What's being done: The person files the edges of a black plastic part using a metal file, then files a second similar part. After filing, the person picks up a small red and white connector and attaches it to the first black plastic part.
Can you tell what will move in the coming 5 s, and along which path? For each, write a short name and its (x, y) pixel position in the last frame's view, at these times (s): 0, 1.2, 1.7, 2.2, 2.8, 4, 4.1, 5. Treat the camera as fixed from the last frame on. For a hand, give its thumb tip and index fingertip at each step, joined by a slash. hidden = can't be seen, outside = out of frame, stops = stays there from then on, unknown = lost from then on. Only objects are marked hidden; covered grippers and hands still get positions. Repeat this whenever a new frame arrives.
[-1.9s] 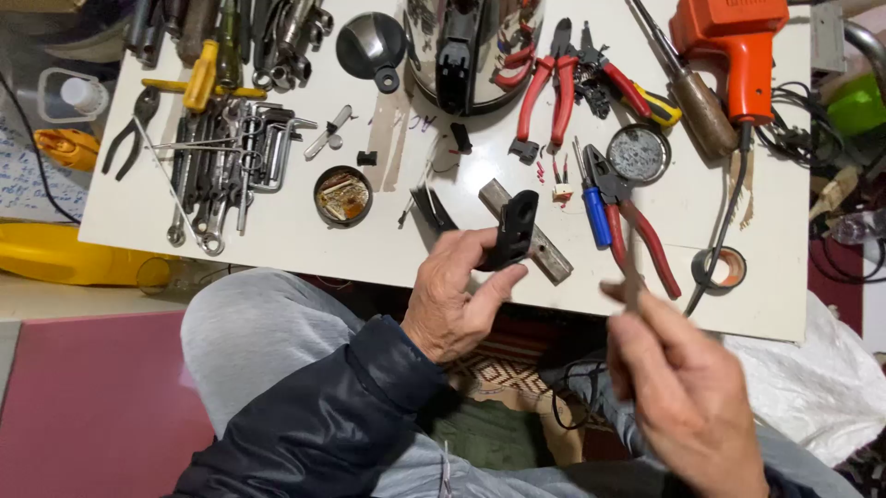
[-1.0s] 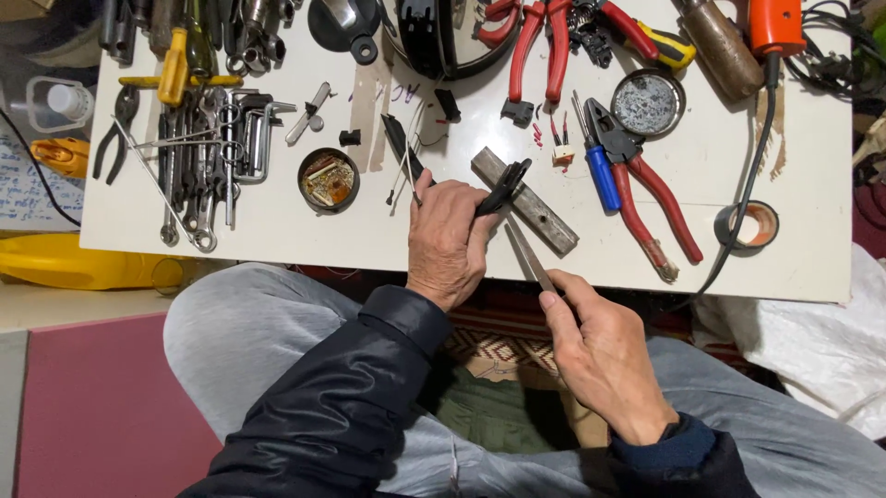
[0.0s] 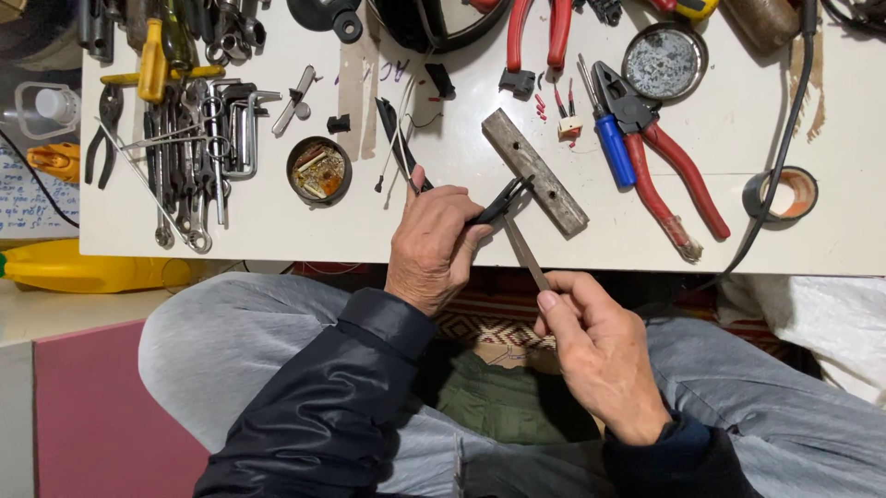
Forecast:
curved black plastic handle: (485, 216) (420, 167) stops
metal file: (533, 267) (496, 268) (461, 226) (460, 233) (453, 226) (447, 222) (463, 248) (450, 222)
left hand: (486, 226)/(480, 216) (458, 239)/(474, 193) (458, 235)/(472, 190) (453, 236)/(463, 190) (460, 239)/(465, 198) (459, 236)/(462, 197) (453, 241)/(460, 201) (463, 238)/(467, 202)
right hand: (549, 303)/(536, 291) (512, 306)/(509, 274) (487, 272)/(485, 245) (483, 275)/(477, 247) (474, 267)/(475, 241) (465, 264)/(464, 240) (480, 286)/(481, 260) (473, 265)/(471, 240)

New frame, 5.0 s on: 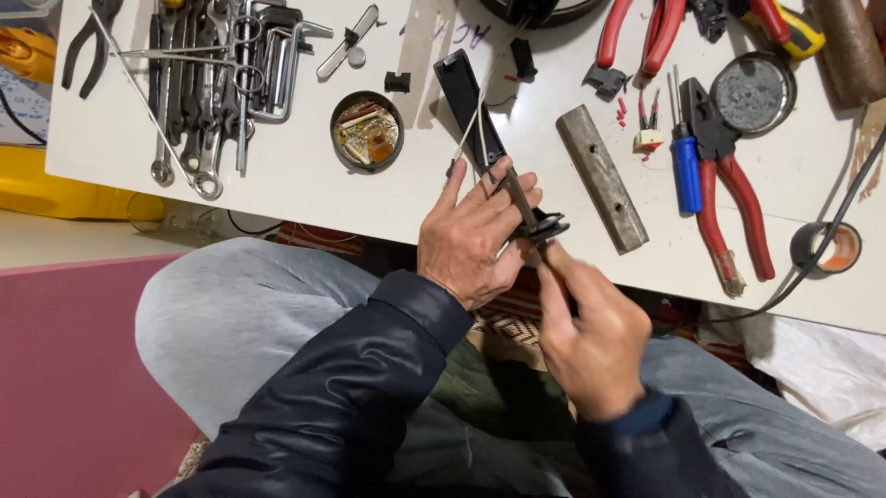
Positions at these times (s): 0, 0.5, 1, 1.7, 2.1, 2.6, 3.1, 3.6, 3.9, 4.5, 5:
curved black plastic handle: (489, 152) (489, 154) (489, 151) (488, 150) (487, 150) (485, 148) (488, 154) (492, 150) (486, 146) (491, 143) (497, 130)
metal file: (530, 221) (541, 251) (530, 222) (542, 245) (538, 246) (526, 217) (533, 229) (540, 233) (541, 238) (538, 226) (534, 199)
left hand: (521, 235)/(537, 198) (515, 235)/(533, 201) (516, 230)/(536, 192) (506, 233)/(534, 195) (515, 224)/(538, 188) (513, 223)/(536, 185) (507, 235)/(534, 195) (501, 237)/(536, 195) (502, 229)/(529, 186) (508, 227)/(527, 182) (514, 211)/(539, 172)
right hand: (547, 272)/(551, 245) (556, 294)/(562, 264) (550, 273)/(555, 247) (556, 286)/(560, 257) (547, 283)/(549, 267) (537, 261)/(540, 246) (548, 278)/(555, 251) (552, 279)/(558, 252) (552, 278)/(559, 251) (547, 272)/(555, 240) (549, 244)/(549, 225)

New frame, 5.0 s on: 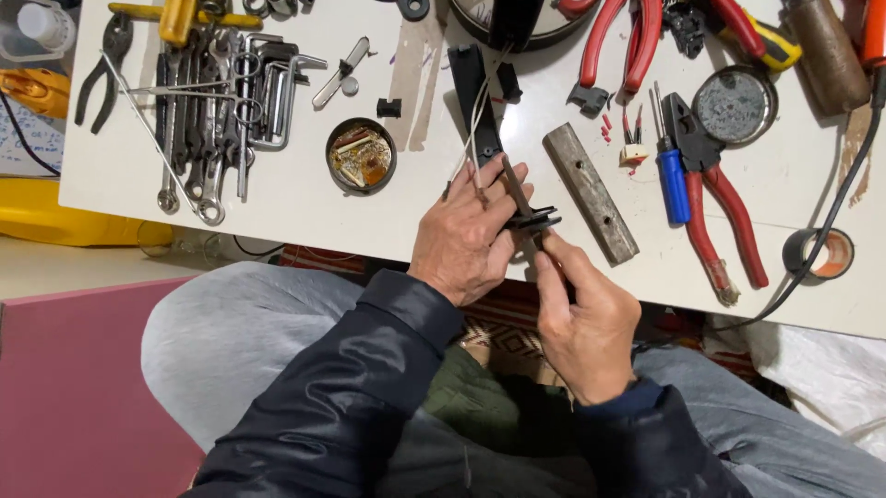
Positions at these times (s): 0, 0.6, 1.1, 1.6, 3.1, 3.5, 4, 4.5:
metal file: (526, 213) (526, 209) (539, 242) (523, 213) (527, 241) (523, 210) (533, 240) (519, 214)
right hand: (542, 256)/(541, 238) (539, 254)/(540, 235) (552, 289)/(559, 257) (539, 262)/(545, 241) (534, 292)/(547, 262) (531, 262)/(538, 240) (542, 291)/(553, 262) (528, 259)/(529, 243)

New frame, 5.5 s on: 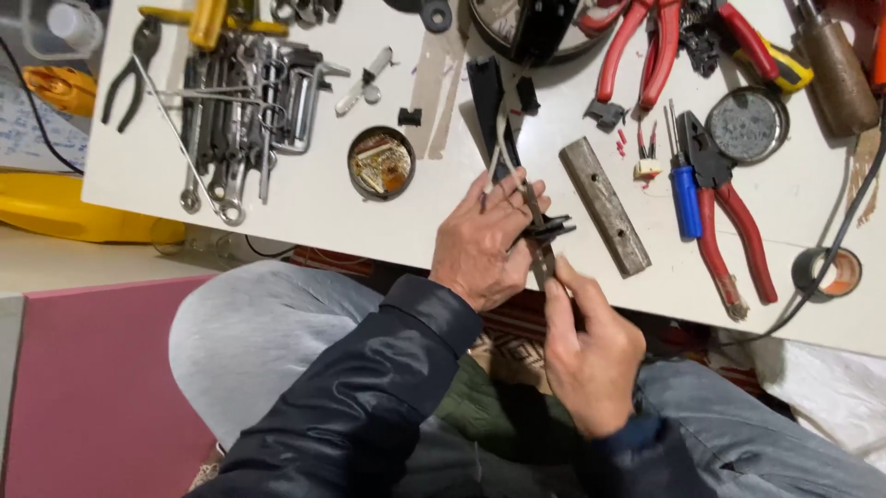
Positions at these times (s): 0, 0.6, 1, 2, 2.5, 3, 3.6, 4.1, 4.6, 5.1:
metal file: (543, 246) (539, 231) (543, 245) (534, 218) (550, 252) (539, 225) (536, 223) (547, 257) (533, 225) (538, 252)
right hand: (552, 292)/(561, 264) (545, 283)/(553, 258) (552, 289)/(562, 263) (540, 262)/(542, 247) (563, 299)/(570, 269) (555, 274)/(561, 254) (548, 267)/(550, 250) (562, 298)/(567, 270) (543, 277)/(552, 253) (545, 296)/(553, 266)

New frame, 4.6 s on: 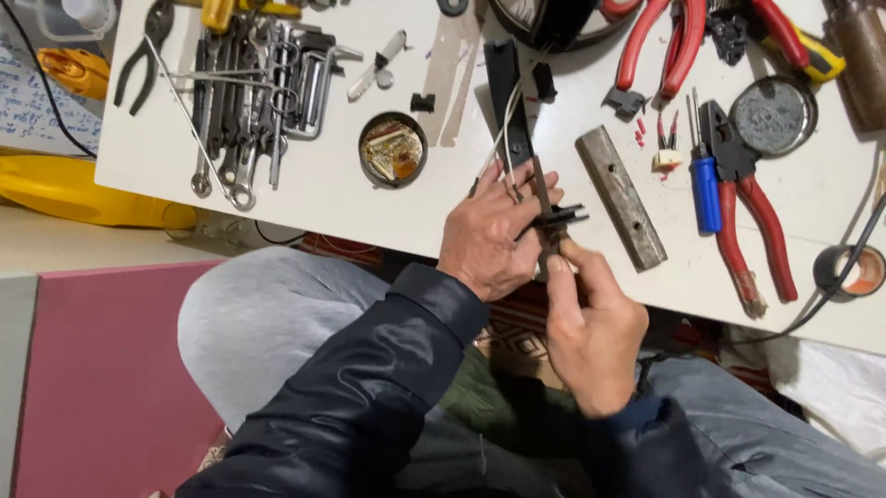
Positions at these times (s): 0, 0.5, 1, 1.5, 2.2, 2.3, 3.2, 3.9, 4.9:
curved black plastic handle: (519, 148) (518, 151) (570, 178) (663, 171) (717, 241) (710, 252) (606, 262) (593, 284) (614, 296)
metal file: (547, 216) (551, 243) (667, 288) (796, 226) outside outside (716, 310) (669, 294) (651, 265)
left hand: (533, 229)/(557, 197) (543, 229)/(557, 198) (598, 222)/(586, 214) (672, 215)/(665, 223) (709, 294)/(715, 234) (708, 300)/(731, 225) (615, 198)/(623, 206) (608, 218)/(623, 240) (658, 196)/(640, 250)
right hand: (555, 269)/(565, 245) (557, 289)/(566, 258) (646, 339)/(661, 308) (758, 284)/(730, 250) (829, 220)/(822, 220) (828, 228)/(821, 217) (712, 366)/(717, 330) (680, 344)/(667, 309) (653, 303)/(658, 271)

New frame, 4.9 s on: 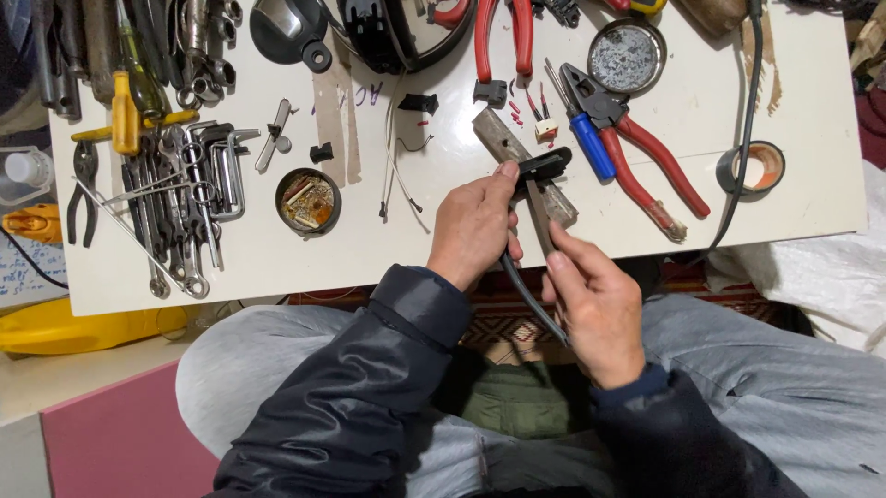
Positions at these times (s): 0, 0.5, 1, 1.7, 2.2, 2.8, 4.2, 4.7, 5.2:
curved black plastic handle: (509, 263) (505, 262) (457, 291) (413, 304) (427, 315) (431, 312) (433, 319) stops
metal file: (541, 224) (534, 205) (484, 255) (446, 262) (443, 254) (440, 247) (442, 244) (452, 274) (439, 248)
left hand: (509, 163)/(520, 215) (507, 166)/(515, 222) (439, 221)/(465, 249) (412, 247)/(410, 247) (414, 241)/(413, 241) (414, 243)/(417, 246) (425, 251)/(422, 246) (424, 255)/(421, 252) (420, 251)/(419, 255)
right hand: (555, 258)/(551, 228) (548, 233)/(541, 209) (507, 290)/(497, 258) (466, 288)/(453, 268) (460, 287)/(451, 262) (457, 279)/(449, 256) (460, 279)/(453, 257) (465, 306)/(459, 282) (456, 275)/(448, 255)

